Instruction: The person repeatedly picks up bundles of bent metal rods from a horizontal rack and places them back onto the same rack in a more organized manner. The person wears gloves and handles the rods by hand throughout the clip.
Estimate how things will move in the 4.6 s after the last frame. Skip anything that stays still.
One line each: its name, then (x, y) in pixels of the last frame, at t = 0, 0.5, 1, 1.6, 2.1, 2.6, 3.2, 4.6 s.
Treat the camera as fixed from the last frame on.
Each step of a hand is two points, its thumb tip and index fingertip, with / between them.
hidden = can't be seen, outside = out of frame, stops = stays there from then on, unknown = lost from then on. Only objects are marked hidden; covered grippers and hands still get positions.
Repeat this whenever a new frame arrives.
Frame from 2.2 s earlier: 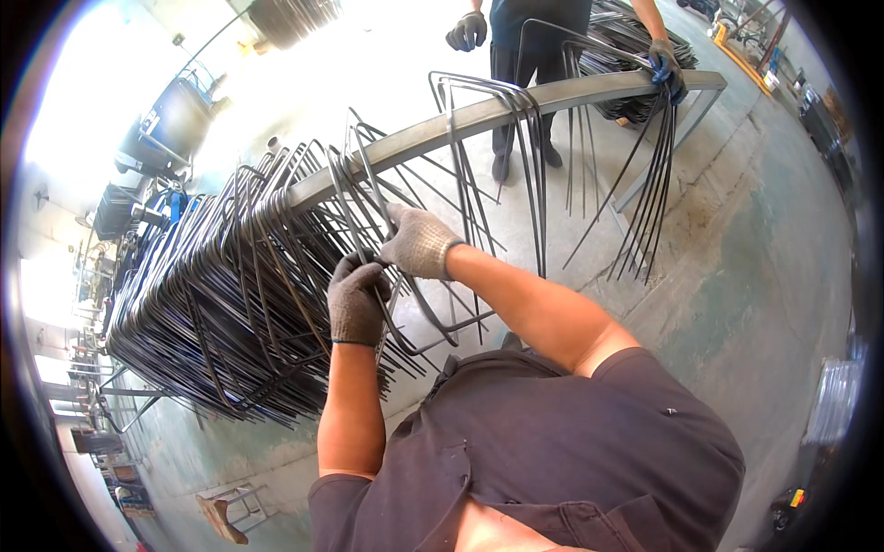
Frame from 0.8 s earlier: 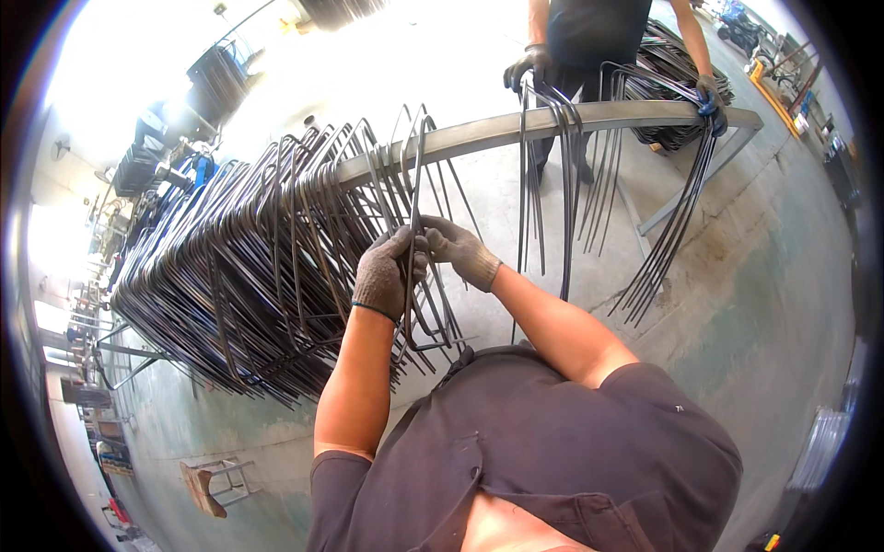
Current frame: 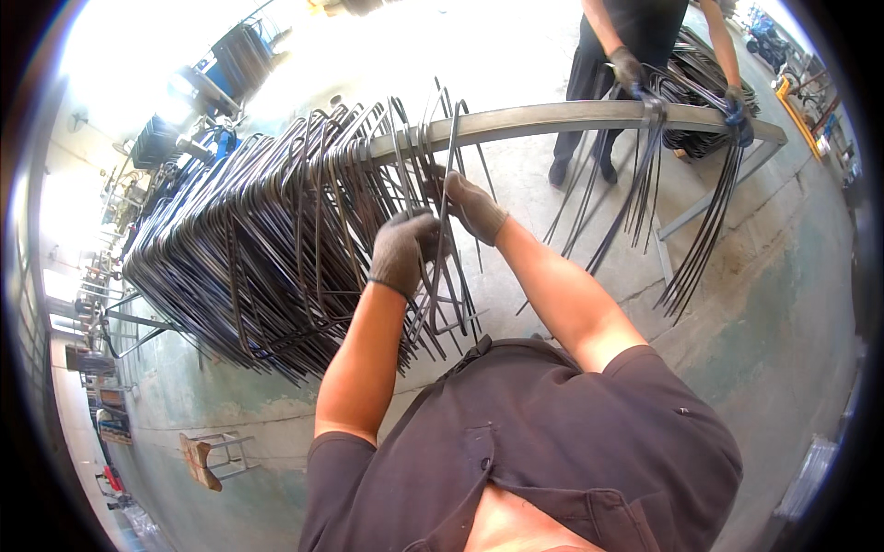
bundle of bent metal rods: (442, 228) (445, 236) (439, 236) (442, 227) (455, 228) (529, 206) (537, 199) (537, 199)
bundle of bent metal rods: hidden hidden hidden hidden (371, 236) (387, 241) stops
left hand: (432, 218)/(437, 215) (443, 308)/(442, 299) (421, 254)/(421, 256) (468, 262)/(462, 258) (377, 242)/(364, 238) (426, 298)/(426, 294) (435, 309)/(436, 305) (403, 341)/(402, 336)
right hand: (452, 172)/(429, 175) (461, 287)/(458, 280) (433, 273)/(440, 251) (468, 282)/(464, 286) (468, 288)/(467, 282) (527, 273)/(525, 268) (571, 246)/(591, 225) (427, 296)/(398, 306)

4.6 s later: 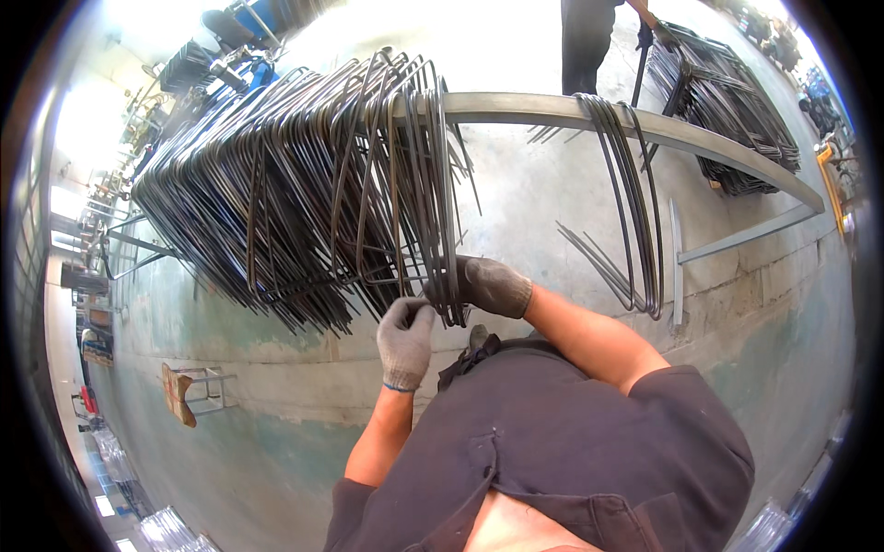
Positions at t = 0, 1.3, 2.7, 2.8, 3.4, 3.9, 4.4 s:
bundle of bent metal rods: (631, 200) (641, 209) (727, 179) (733, 177) (758, 208) stops
bundle of bent metal rods: (435, 207) (583, 209) (720, 179) (728, 177) (764, 220) stops
large bundle of bent metal rods: hidden hidden (386, 189) (386, 189) (394, 217) (394, 188) (415, 197)
left hand: (429, 309)/(429, 304) (602, 247)/(595, 248) (400, 226)/(389, 218) (381, 240)/(367, 232) (416, 310)/(408, 298) (423, 315)/(422, 299) (370, 286)/(366, 274)
right hand: (470, 268)/(430, 271) (591, 181)/(646, 157) (703, 153)/(711, 129) (713, 155)/(722, 131) (716, 171)/(732, 157) (395, 141)/(386, 143) (418, 277)/(409, 265)

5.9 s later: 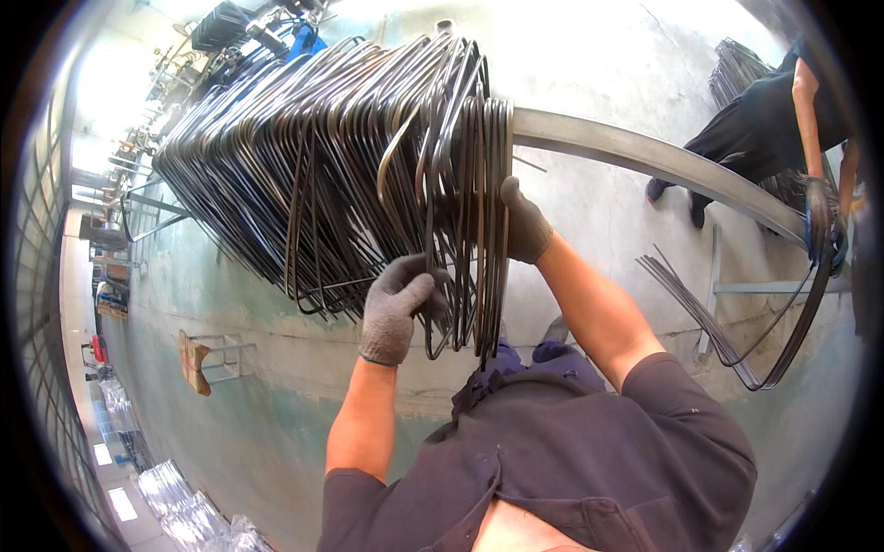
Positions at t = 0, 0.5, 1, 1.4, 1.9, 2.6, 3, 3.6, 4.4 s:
large bundle of bent metal rods: (477, 228) (484, 227) (488, 222) (499, 229) (519, 226) (574, 229) (653, 253) (658, 246) (612, 255)
left hand: (428, 277)/(434, 261) (338, 201)/(376, 200) (371, 298)/(412, 304) (366, 215)/(380, 212) (464, 288)/(466, 277) (565, 251)/(557, 244) (639, 290)/(615, 277) (609, 179)/(608, 184) (573, 243)/(580, 246)
right hand: (518, 175)/(447, 203) (533, 249)/(461, 261) (518, 145)/(440, 168) (519, 250)/(458, 297) (557, 236)/(501, 244) (614, 249)/(588, 220) (699, 276)/(677, 239) (699, 276)/(680, 247) (642, 285)/(622, 270)

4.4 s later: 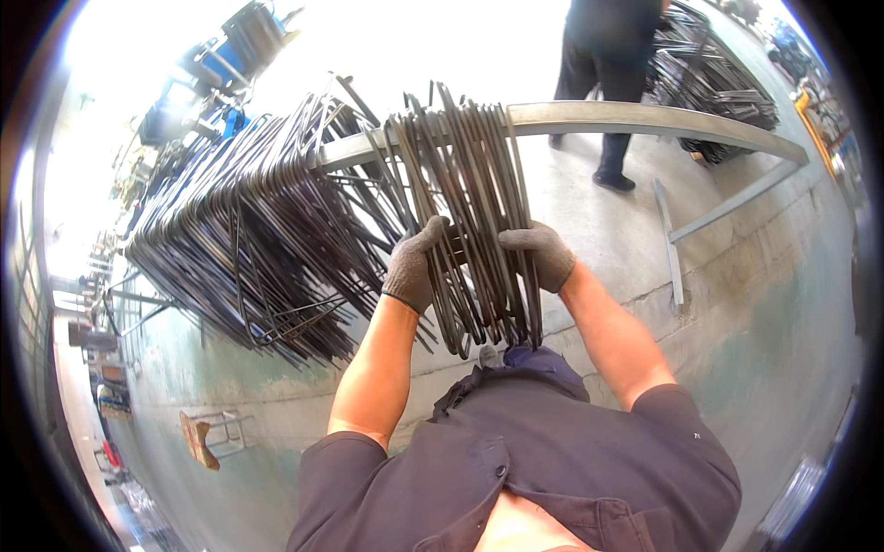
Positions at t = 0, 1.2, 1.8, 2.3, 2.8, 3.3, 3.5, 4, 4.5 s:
large bundle of bent metal rods: (472, 221) (434, 235) (436, 228) (434, 233) (438, 224) (434, 226) stops
small bundle of bent metal rods: hidden (602, 180) (626, 185) (689, 194) (713, 211) (694, 206) (710, 206) (720, 206) (745, 208)
left hand: (429, 222)/(447, 225) (432, 246)/(429, 238) (438, 246)/(437, 236) (437, 243)/(438, 235) (430, 242)/(431, 232) stops
right hand: (512, 237)/(496, 233) (569, 211)/(560, 212) (594, 206)/(589, 207) (666, 202)/(659, 205) (663, 259)/(658, 237) (654, 297)/(648, 276) (688, 288)/(685, 266) (697, 275)/(695, 274) (727, 266)/(732, 267)

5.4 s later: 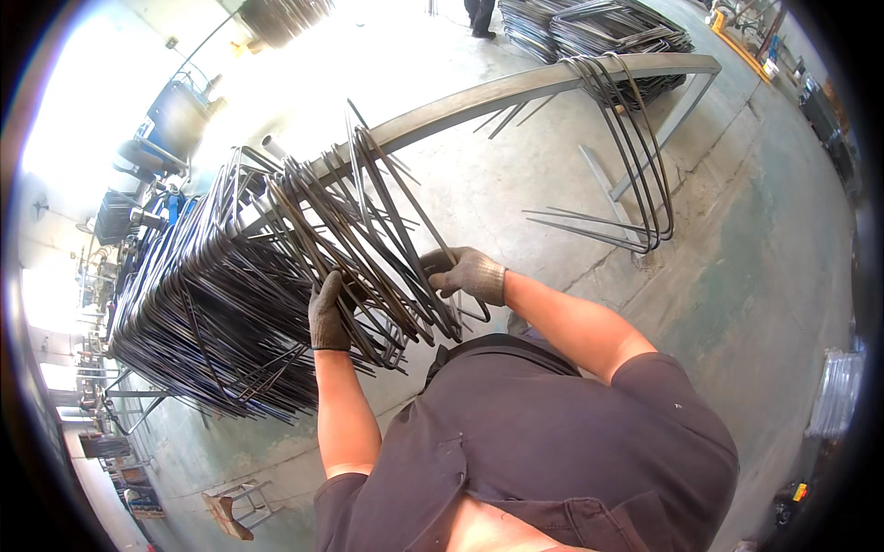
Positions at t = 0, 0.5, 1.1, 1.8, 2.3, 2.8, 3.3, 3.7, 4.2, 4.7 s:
large bundle of bent metal rods: (345, 262) (347, 258) (344, 256) (345, 255) (325, 259) (325, 259) (325, 259) (325, 259) (325, 259) (327, 252)
few bent metal rods: (407, 228) (411, 244) (408, 220) (587, 154) (591, 148) (591, 148) (547, 157) (610, 141) (620, 148) (620, 148)
bent metal rod: hidden hidden hidden hidden hidden (358, 184) (354, 137) (433, 161) (417, 187) (529, 135)
left hand: (335, 274)/(341, 268) (339, 283)/(316, 279) (429, 300)/(417, 291) (376, 300)/(370, 290) (380, 276)/(374, 270) (397, 207)/(389, 200) (376, 194)/(371, 183) (420, 262)/(414, 251) (446, 291)/(437, 280) (407, 249)/(403, 231)
right hand: (430, 282)/(419, 267) (416, 288)/(408, 279) (409, 259)/(411, 245) (607, 185)/(608, 167) (562, 177)/(557, 169) (415, 245)/(414, 244) (530, 178)/(529, 193) (599, 160)/(607, 167) (397, 214)/(395, 192) (515, 148)/(522, 153)

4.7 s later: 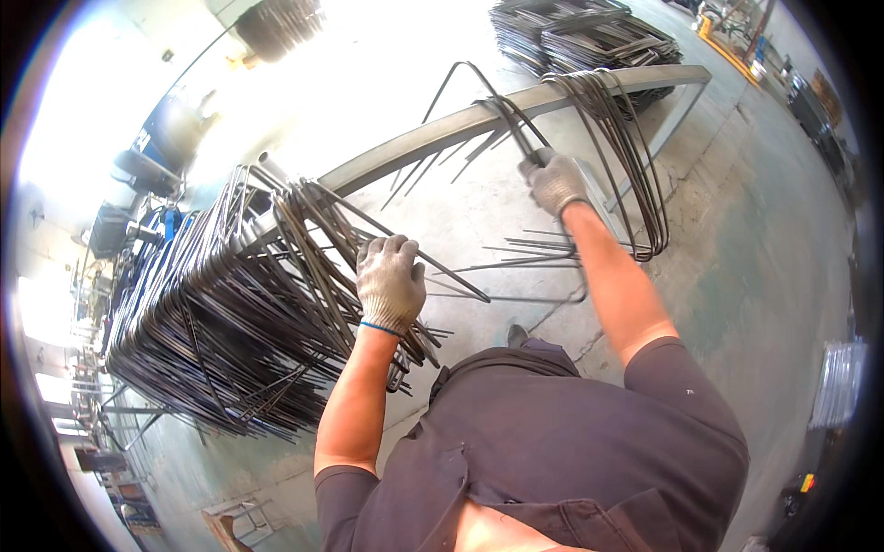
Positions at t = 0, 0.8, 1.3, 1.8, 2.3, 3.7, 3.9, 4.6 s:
large bundle of bent metal rods: (338, 269) (341, 263) (334, 285) (310, 295) (302, 303) stops
small bundle of bent metal rods: (633, 159) (642, 135) (647, 140) stops
few bent metal rods: (622, 166) (633, 139) (643, 143) stops
bent metal rod: (532, 152) (620, 138) hidden hidden hidden hidden hidden hidden
small bundle of bent metal rods: hidden hidden (376, 262) (395, 245) (398, 259) (444, 109) (491, 91) (449, 235)
left hand: (416, 266)/(412, 247) (371, 269)/(363, 256) (338, 302)/(316, 296) (331, 314)/(306, 307) (361, 301)/(344, 291) (490, 158)/(458, 121) (513, 84)/(466, 48) (454, 278)/(447, 270)
right hand: (519, 165)/(524, 169) (595, 109)/(573, 77) (467, 220)/(472, 199) (383, 268)/(383, 263) (396, 272)/(391, 277) (478, 154)/(448, 136) (521, 146)/(483, 121) (455, 263)/(455, 256)

